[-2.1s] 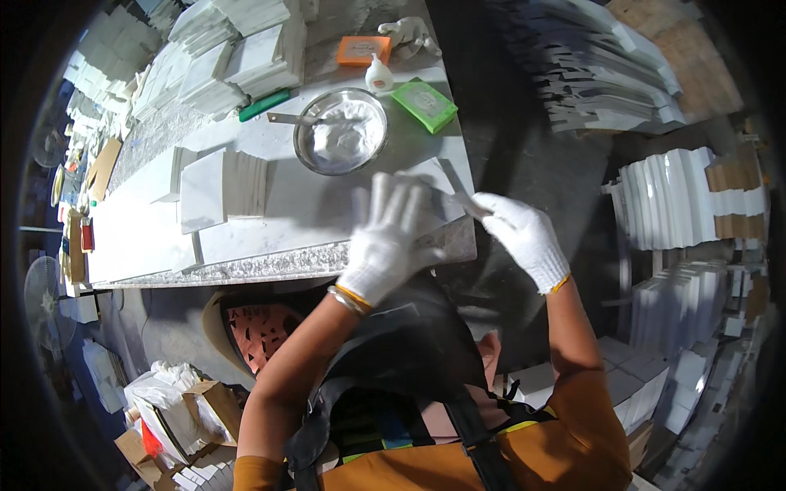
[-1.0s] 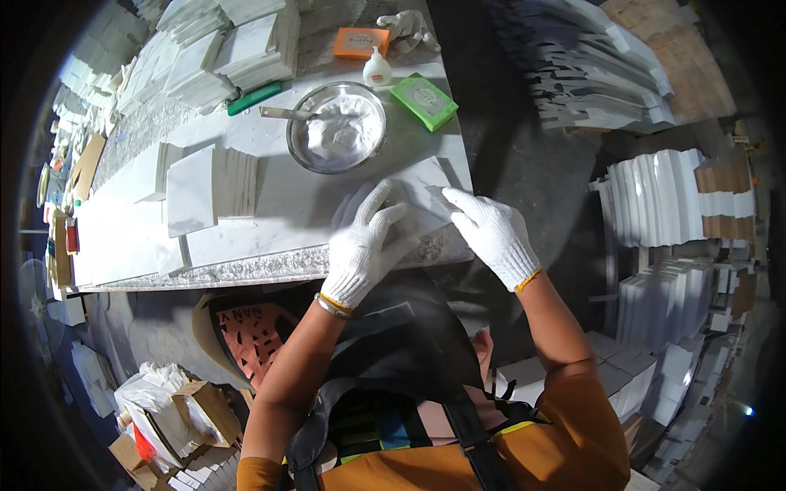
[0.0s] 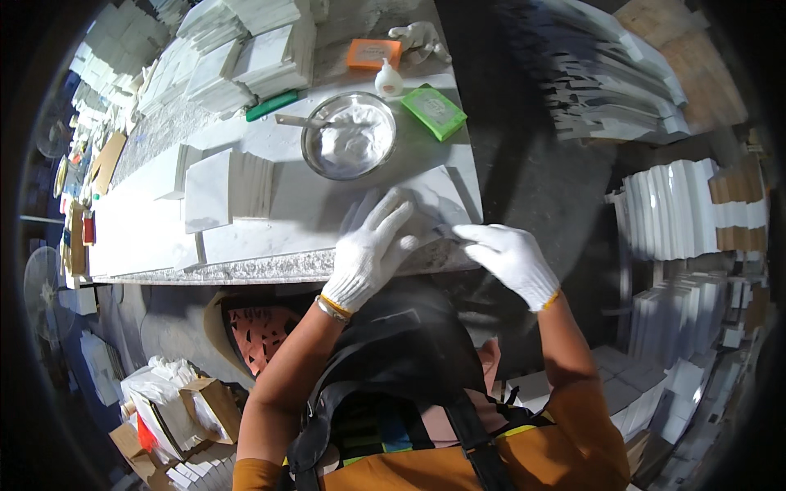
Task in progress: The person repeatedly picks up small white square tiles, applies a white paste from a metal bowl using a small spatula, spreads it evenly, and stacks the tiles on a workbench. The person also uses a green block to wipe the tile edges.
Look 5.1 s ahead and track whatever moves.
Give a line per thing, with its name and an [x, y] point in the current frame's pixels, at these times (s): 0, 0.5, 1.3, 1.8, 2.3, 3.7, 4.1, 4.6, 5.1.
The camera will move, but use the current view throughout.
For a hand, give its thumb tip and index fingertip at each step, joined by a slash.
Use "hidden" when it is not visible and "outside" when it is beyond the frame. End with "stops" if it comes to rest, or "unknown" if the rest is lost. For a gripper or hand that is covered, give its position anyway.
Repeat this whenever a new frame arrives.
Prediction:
white marble tile with dark veins: [430, 203] [428, 200] [427, 210] [427, 210] [428, 207] [423, 279] [415, 275] [403, 275] [390, 288]
small metal spatula: [448, 232] [475, 202] [389, 266] [380, 170] [378, 154] stops
left hand: [413, 241]/[407, 207] [453, 272]/[461, 227] [418, 287]/[416, 280] [352, 257]/[359, 267] [368, 274]/[380, 270] [353, 242]/[408, 238] [359, 260]/[394, 248] [351, 257]/[368, 245] [344, 261]/[370, 257]
right hand: [469, 249]/[460, 228] [494, 216]/[487, 195] [424, 295]/[411, 254] [413, 186]/[400, 161] [410, 230]/[432, 173] [458, 256]/[452, 259] [454, 253]/[445, 247] [444, 318]/[448, 256] [428, 234]/[415, 220]

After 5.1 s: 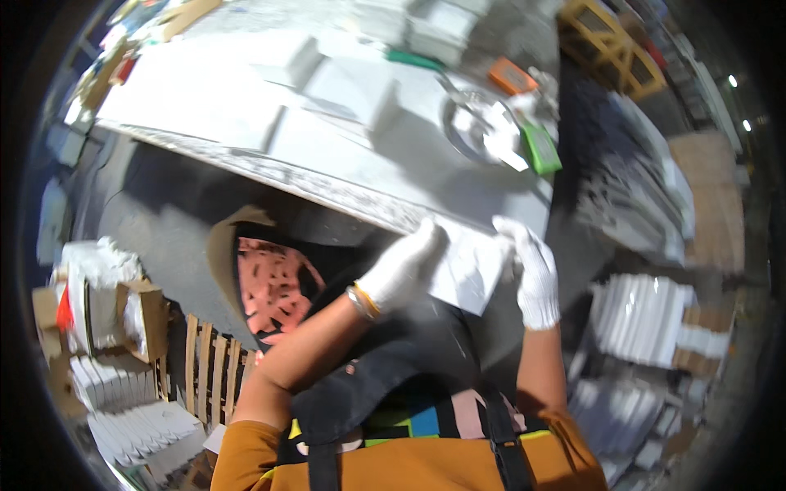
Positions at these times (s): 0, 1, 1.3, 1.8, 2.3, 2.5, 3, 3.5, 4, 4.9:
white marble tile with dark veins: [465, 265] [258, 160] [251, 120] [245, 129] [250, 117] stops
white square marble tile: [348, 87] [348, 87] [348, 87] [348, 87] [348, 87] [348, 87] [358, 88] [422, 227] [425, 258] [427, 255]
left hand: [435, 223]/[456, 231] [234, 170]/[252, 165] [235, 118]/[240, 120] [282, 134]/[244, 101] [326, 97]/[301, 74] [327, 97]/[309, 94] [341, 98]/[322, 79] [399, 245]/[385, 211] [386, 233]/[404, 239] [373, 222]/[414, 232]
right hand: [514, 237]/[501, 222] [449, 199]/[442, 189] [445, 202]/[440, 190] [441, 207]/[437, 204] [438, 208]/[434, 198] [434, 207]/[431, 193] [436, 203]/[432, 193] [449, 216]/[442, 199] [481, 218]/[449, 226] [464, 285]/[458, 276]

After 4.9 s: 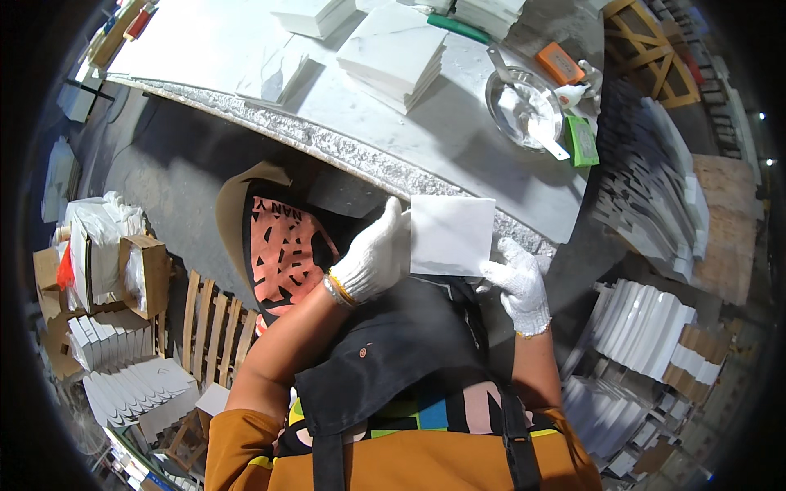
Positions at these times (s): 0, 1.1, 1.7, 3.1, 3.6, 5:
white square marble tile: [452, 236] [425, 222] [424, 239] [406, 208] [266, 96] hidden
left hand: [399, 195]/[439, 209] [349, 203]/[415, 206] [412, 250]/[424, 213] [384, 218]/[401, 193] [246, 100]/[269, 88] [421, 68]/[392, 5]
right hand: [485, 270]/[480, 260] [473, 175]/[452, 179] [427, 191]/[428, 180] [481, 214]/[499, 185] [499, 197]/[496, 179] [489, 199]/[490, 191]

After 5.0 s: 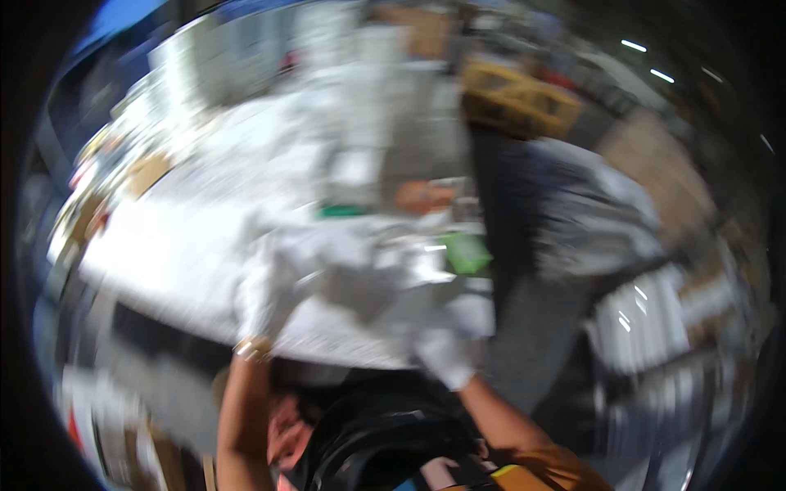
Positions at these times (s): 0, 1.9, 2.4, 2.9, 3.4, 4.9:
white square marble tile: hidden [380, 375] [373, 375] [313, 380] [234, 344] [202, 311]
left hand: [309, 275]/[270, 236] [334, 364]/[377, 360] [357, 378]/[369, 365] [307, 380]/[328, 358] [222, 354]/[233, 337] [232, 342]/[194, 313]
right hand: [413, 339]/[411, 332] [421, 354]/[410, 338] [418, 374]/[409, 351] [417, 375]/[406, 346] [429, 338]/[423, 322] [440, 331]/[435, 327]

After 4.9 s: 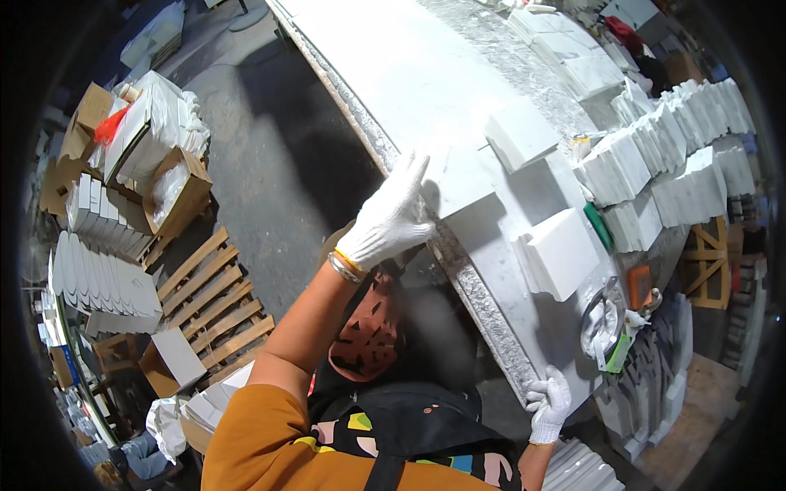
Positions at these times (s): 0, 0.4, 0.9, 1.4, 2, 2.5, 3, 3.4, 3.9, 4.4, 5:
white square marble tile: [457, 179] [455, 179] [449, 192] [474, 341] [545, 374] [548, 365] [544, 363] [536, 368] [551, 349] [556, 340] [558, 341]
small metal spatula: [599, 356] [599, 356] [599, 356] [599, 356] [599, 356] [599, 356] [599, 356] [601, 354] [589, 340] stops
left hand: [432, 221]/[422, 152] [431, 178]/[424, 173] [425, 198]/[425, 192] [472, 349]/[488, 305] [549, 377]/[549, 357] [541, 373]/[548, 353] [541, 371]/[544, 352] [544, 358]/[544, 343] [556, 341]/[558, 325] [564, 329]/[562, 317] [569, 331]/[564, 317]
right hand: [554, 380]/[550, 369] [505, 342]/[497, 332] [456, 231]/[442, 233] [492, 366]/[495, 347] [567, 394]/[579, 384] [569, 385]/[585, 370] [571, 378]/[579, 363] [604, 374]/[614, 367] [593, 353]/[599, 342] [602, 350]/[600, 339] [605, 357]/[602, 346]

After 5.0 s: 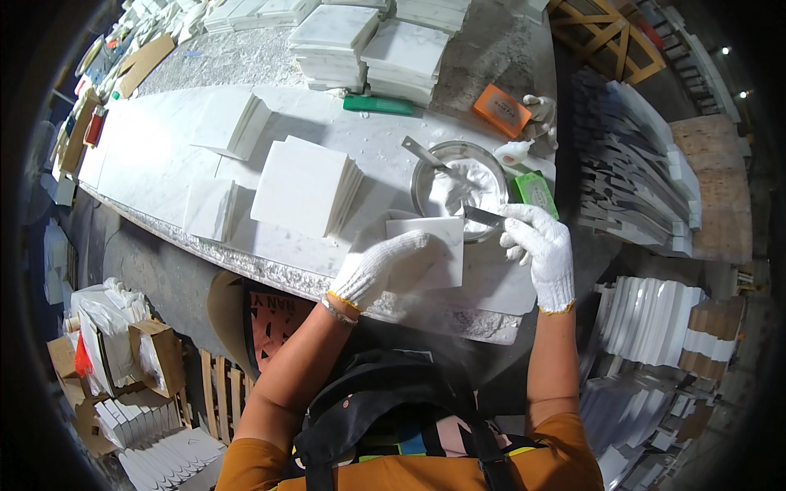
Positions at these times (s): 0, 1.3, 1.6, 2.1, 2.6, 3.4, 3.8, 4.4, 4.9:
small white glue bottle: [512, 152] [512, 152] [512, 152] [512, 152] [512, 152] [512, 152] [512, 152] [512, 152] [535, 170]
right hand: [512, 222]/[503, 212] [514, 229]/[505, 219] [521, 229]/[512, 219] [505, 214]/[497, 204] [513, 223]/[505, 212] [511, 230]/[503, 218] [522, 232]/[513, 221] [500, 167]/[521, 142] [521, 176]/[530, 157]

